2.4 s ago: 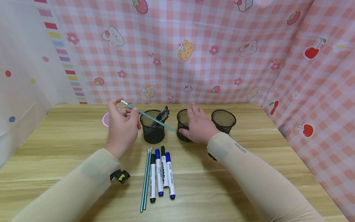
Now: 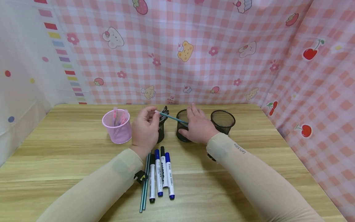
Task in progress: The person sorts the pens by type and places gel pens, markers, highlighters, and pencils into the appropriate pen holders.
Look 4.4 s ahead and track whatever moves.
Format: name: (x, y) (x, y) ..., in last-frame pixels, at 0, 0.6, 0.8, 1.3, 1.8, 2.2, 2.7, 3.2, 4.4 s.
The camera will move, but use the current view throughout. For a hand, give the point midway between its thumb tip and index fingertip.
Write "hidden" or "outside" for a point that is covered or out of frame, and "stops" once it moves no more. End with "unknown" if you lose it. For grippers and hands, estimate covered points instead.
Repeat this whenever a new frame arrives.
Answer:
teal pencil with eraser: (176, 119) (180, 120) (183, 122) stops
teal pencil with eraser: (145, 182) (145, 182) (145, 182) (145, 182) (145, 182) (145, 182) (145, 182) (143, 181) (132, 179)
left hand: (158, 110) (161, 111) (162, 111) (162, 117) (156, 140) (150, 149) (150, 153) (148, 154) (145, 154)

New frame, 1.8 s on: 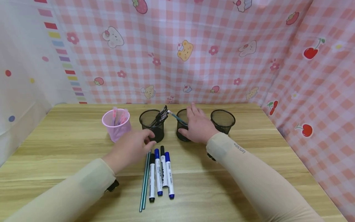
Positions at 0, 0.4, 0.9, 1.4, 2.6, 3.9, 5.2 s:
teal pencil with eraser: (144, 181) (144, 181) (144, 181) (143, 180) (132, 179) (134, 172) (147, 154)
left hand: (156, 139) (150, 149) (150, 153) (148, 154) (145, 154) (149, 144) (150, 127)

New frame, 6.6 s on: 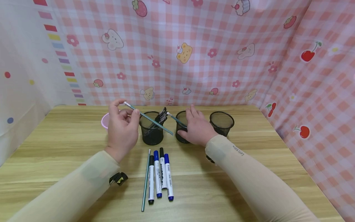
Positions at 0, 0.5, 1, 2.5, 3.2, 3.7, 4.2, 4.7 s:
teal pencil with eraser: (149, 118) (151, 114) (155, 112) (171, 119) (180, 123) stops
left hand: (134, 105) (135, 103) (138, 103) (155, 109) (161, 112) (165, 112) (167, 112) (167, 114)

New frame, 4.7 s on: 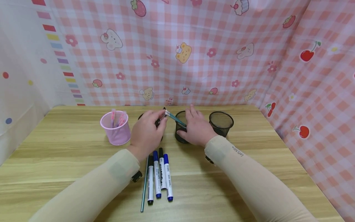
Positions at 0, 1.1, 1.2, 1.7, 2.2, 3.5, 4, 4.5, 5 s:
teal pencil with eraser: (146, 181) (146, 181) (146, 181) (146, 181) (146, 181) (143, 181) (141, 181) (137, 182) (133, 182)
left hand: (166, 114) (158, 133) (157, 136) (152, 146) (150, 153) (149, 151) (146, 154) (144, 156) (144, 157)

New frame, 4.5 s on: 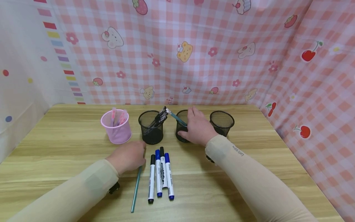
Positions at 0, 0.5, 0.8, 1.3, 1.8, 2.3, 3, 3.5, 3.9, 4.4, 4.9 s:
teal pencil with eraser: (138, 181) (133, 181) (132, 180) (132, 175) (135, 170) (144, 162) (154, 139) (155, 124) (156, 116) (158, 112) (163, 114)
left hand: (145, 155) (144, 156) (145, 155) (147, 148) (149, 142) (149, 134) (148, 117) (142, 108) (140, 104) (141, 102) (147, 104)

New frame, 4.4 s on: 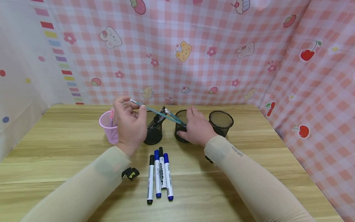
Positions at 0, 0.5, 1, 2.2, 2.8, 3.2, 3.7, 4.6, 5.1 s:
teal pencil with eraser: (157, 112) (162, 114) (167, 116) (180, 123) stops
left hand: (139, 102) (145, 104) (150, 107) (162, 111) (164, 110) (164, 110) (166, 111) (166, 119) (167, 135)

